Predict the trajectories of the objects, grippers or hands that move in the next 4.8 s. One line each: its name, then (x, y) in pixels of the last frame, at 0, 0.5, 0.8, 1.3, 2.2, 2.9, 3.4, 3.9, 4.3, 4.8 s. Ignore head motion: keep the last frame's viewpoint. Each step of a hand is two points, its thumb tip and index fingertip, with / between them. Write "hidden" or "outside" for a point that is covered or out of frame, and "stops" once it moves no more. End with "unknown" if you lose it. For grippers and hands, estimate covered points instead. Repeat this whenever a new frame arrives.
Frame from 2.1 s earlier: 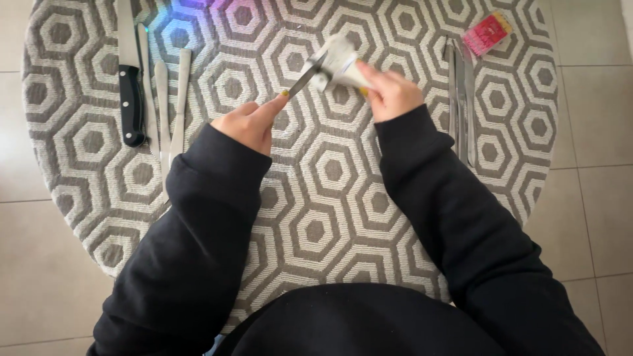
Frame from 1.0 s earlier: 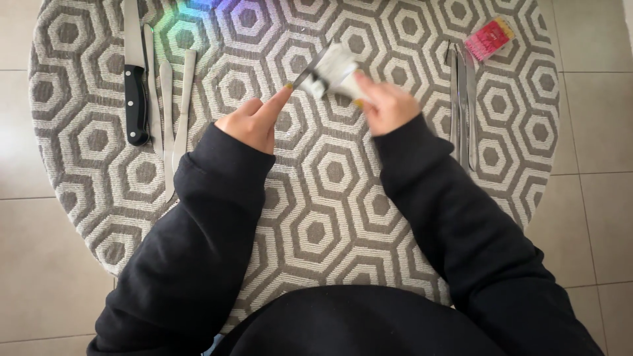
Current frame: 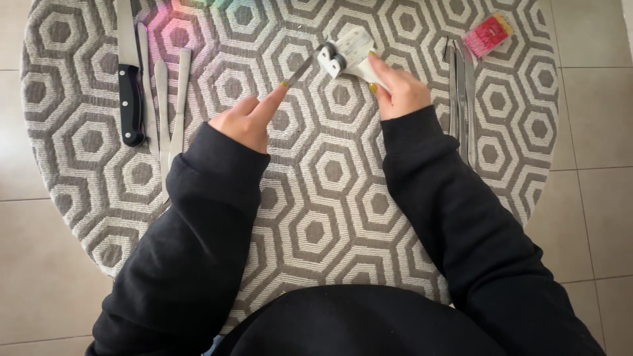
silver table knife: (290, 82) (293, 89) (294, 96) (294, 89) (292, 85) (295, 92) (291, 93) (295, 90) (294, 92) (293, 85)
white handheld knife sharpener: (352, 53) (315, 92) (360, 55) (321, 83) (316, 87) (309, 98) (336, 69) (312, 95) (340, 66) (322, 85)
left hand: (253, 121)/(283, 85) (262, 124)/(289, 93) (263, 128)/(290, 99) (262, 125)/(289, 94) (262, 120)/(286, 90) (263, 127)/(290, 96) (262, 125)/(283, 95) (267, 122)/(289, 94) (266, 124)/(290, 95) (270, 118)/(287, 89)
right hand: (376, 83)/(372, 52) (346, 113)/(330, 88) (384, 83)/(375, 55) (350, 104)/(337, 84) (345, 113)/(333, 85) (336, 121)/(322, 92) (364, 95)/(352, 69) (334, 119)/(326, 91) (362, 92)/(357, 66) (345, 107)/(340, 86)

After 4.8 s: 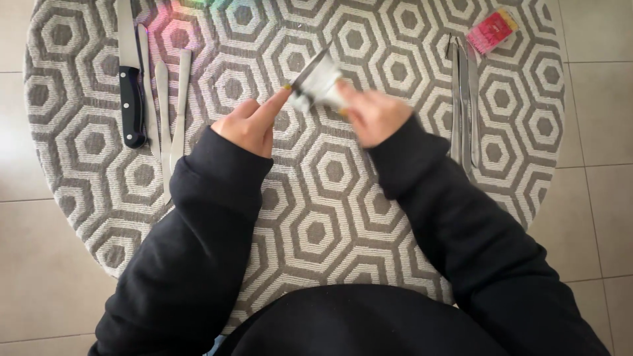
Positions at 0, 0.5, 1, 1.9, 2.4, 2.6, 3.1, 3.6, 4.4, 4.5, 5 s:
white handheld knife sharpener: (322, 84) (336, 72) (348, 59) (334, 78) (343, 64) (310, 96) (336, 73) (345, 63) (354, 59) (324, 85) (334, 75)
left hand: (270, 119)/(287, 89) (268, 119)/(286, 90) (264, 120)/(286, 92) (265, 119)/(283, 91) (264, 117)/(283, 93) (264, 119)/(283, 94) (262, 122)/(284, 91) (258, 126)/(282, 90) (261, 127)/(290, 94) (263, 128)/(290, 93) (259, 125)/(287, 89)
right hand: (346, 106)/(341, 85) (361, 94)/(355, 72) (372, 87)/(368, 61) (357, 99)/(353, 74) (368, 87)/(364, 63) (336, 116)/(331, 92) (360, 95)/(356, 72) (371, 87)/(366, 63) (375, 83)/(368, 60) (348, 105)/(337, 85) (363, 94)/(343, 79)

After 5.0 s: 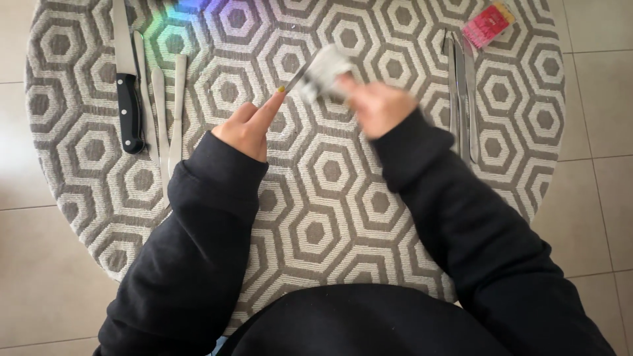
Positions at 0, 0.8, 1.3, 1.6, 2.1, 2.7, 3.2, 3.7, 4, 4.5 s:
silver table knife: (287, 88) (285, 103) (284, 99) (285, 90) (285, 93) (287, 96) (287, 97) (283, 102) (277, 95) (289, 97)
white handheld knife sharpener: (328, 75) (342, 59) (338, 61) (308, 92) (326, 75) (312, 90) (330, 70) (339, 61) (341, 61) (309, 94)
left hand: (254, 127)/(281, 91) (249, 137)/(279, 107) (252, 131)/(278, 102) (257, 128)/(279, 93) (259, 126)/(280, 95) (255, 131)/(282, 98) (254, 131)/(280, 99) (253, 133)/(278, 104) (252, 126)/(273, 96) (257, 134)/(283, 101)
right hand: (359, 93)/(338, 79) (369, 86)/(352, 73) (362, 88)/(351, 74) (335, 112)/(326, 93) (350, 97)/(342, 76) (337, 113)/(325, 89) (356, 95)/(346, 72) (364, 86)/(356, 58) (365, 86)/(356, 60) (332, 116)/(320, 93)

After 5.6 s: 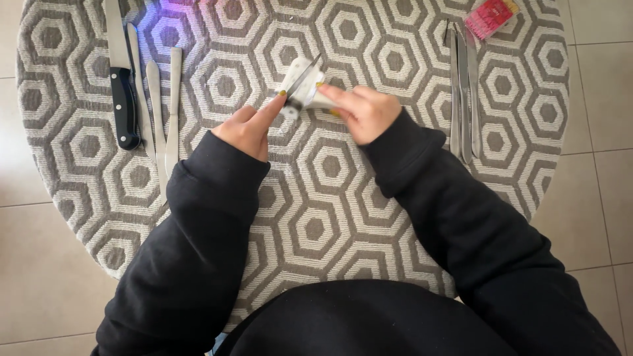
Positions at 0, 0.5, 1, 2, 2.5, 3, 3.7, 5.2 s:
silver table knife: (288, 92) (287, 99) (286, 91) (286, 92) (275, 87) (286, 92) (275, 83) (283, 95)
white handheld knife sharpener: (307, 88) (358, 42) (307, 86) (322, 68) (339, 51) (316, 74) (325, 64) (336, 57)
left hand: (258, 128)/(282, 96) (255, 130)/(280, 102) (255, 128)/(280, 94) (254, 130)/(280, 96) (254, 121)/(271, 89) (258, 125)/(280, 95) (253, 116)/(272, 83) (260, 123)/(279, 98)
right hand: (333, 109)/(319, 87) (379, 66)/(372, 35) (331, 110)/(319, 87) (348, 91)/(338, 71) (367, 78)/(359, 52) (342, 98)/(332, 76) (351, 88)/(344, 58) (363, 82)/(354, 56)

